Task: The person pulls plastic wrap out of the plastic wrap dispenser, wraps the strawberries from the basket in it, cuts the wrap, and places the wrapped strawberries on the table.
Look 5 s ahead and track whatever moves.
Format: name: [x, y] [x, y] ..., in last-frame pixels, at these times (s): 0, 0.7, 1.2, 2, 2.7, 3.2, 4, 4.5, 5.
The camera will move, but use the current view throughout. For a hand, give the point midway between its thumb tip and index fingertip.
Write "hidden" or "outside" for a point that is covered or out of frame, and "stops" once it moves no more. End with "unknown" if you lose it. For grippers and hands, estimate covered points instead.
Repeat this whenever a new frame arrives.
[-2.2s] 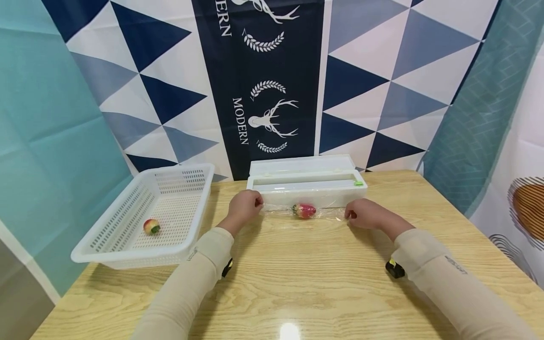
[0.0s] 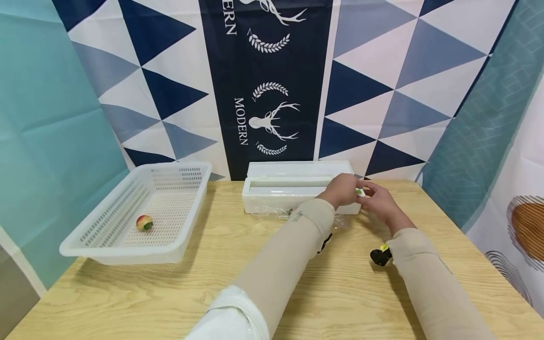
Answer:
green slide cutter: [359, 191] hidden hidden hidden hidden [309, 191] [303, 191] [300, 191] [286, 190]
left hand: [368, 195] [368, 195] [367, 196] [345, 192] [334, 193] [314, 193] [308, 192] [305, 192] [291, 192]

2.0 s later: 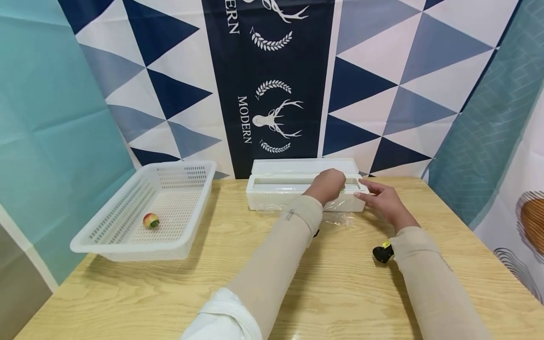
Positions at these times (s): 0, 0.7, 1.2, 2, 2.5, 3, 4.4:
green slide cutter: hidden hidden [312, 188] [307, 188] [304, 188] [290, 188] [275, 187]
left hand: [349, 189] [338, 190] [318, 190] [312, 189] [309, 190] [295, 190] [280, 190]

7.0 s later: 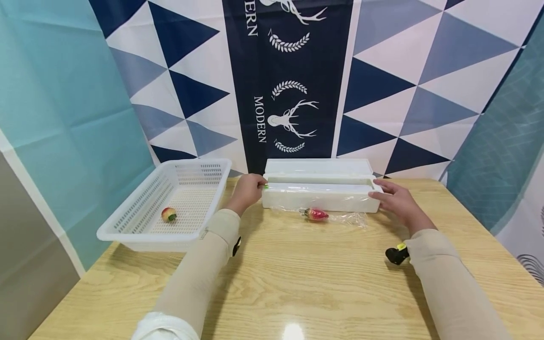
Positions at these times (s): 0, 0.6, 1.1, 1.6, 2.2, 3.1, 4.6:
red strawberry: [316, 215] [316, 215] [318, 215] [318, 215] [318, 218] [314, 236] [314, 228]
sheet of clear plastic wrap: [321, 216] [321, 216] [332, 216] [335, 215] [322, 217] [314, 236] [315, 229]
left hand: [272, 184] [308, 207] [324, 217] [327, 218] [325, 220] [319, 234] [319, 223]

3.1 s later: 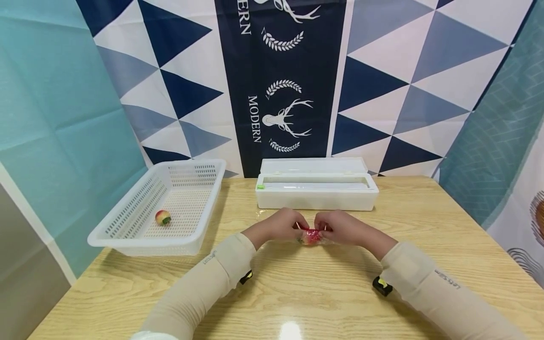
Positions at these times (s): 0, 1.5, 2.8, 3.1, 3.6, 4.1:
red strawberry: [311, 236] [311, 228] [315, 223] [316, 224] [314, 216] [312, 202]
sheet of clear plastic wrap: [311, 236] [312, 229] [324, 225] [325, 226] [320, 217] [320, 203]
left hand: [316, 233] [315, 223] [324, 224] [323, 225] [321, 220] [322, 204]
right hand: [328, 232] [326, 225] [337, 206] [339, 208] [341, 209] [342, 200]

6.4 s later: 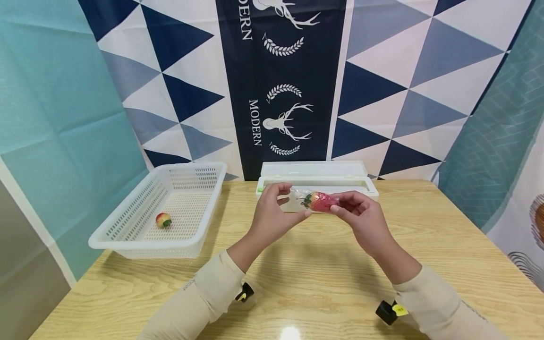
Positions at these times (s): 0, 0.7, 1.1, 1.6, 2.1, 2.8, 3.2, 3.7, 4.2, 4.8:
red strawberry: [320, 201] [318, 205] [314, 210] [315, 208] [316, 210] [312, 215] [306, 215] [288, 215] [275, 217] [264, 217]
sheet of clear plastic wrap: [309, 199] [312, 205] [309, 209] [309, 207] [312, 210] [308, 215] [303, 215] [284, 215] [273, 217] [264, 217]
left hand: [310, 199] [320, 203] [318, 207] [316, 206] [315, 211] [319, 218] [312, 218] [295, 218] [282, 220] [273, 220]
right hand: [340, 203] [339, 205] [335, 203] [333, 209] [334, 210] [330, 213] [332, 211] [336, 222] [339, 225] [344, 230]

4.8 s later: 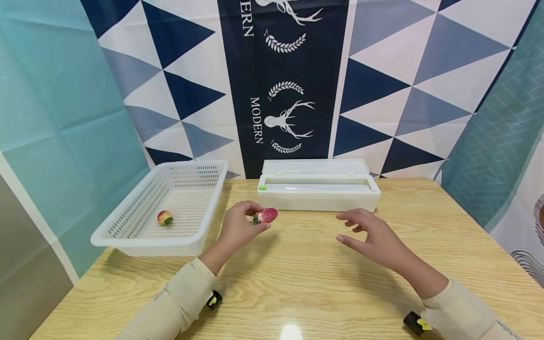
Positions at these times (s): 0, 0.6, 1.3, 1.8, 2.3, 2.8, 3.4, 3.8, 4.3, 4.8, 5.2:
red strawberry: [266, 215] [259, 211] [250, 205] [249, 203] [244, 205] [240, 203] [242, 203] hidden hidden hidden hidden
sheet of clear plastic wrap: [265, 215] [258, 211] [250, 205] [249, 203] [244, 205] [240, 203] [242, 203] hidden hidden hidden hidden
left hand: [275, 218] [267, 214] [258, 207] [257, 206] [253, 207] [249, 207] [251, 201] [271, 193] [287, 184] [286, 185] [286, 189]

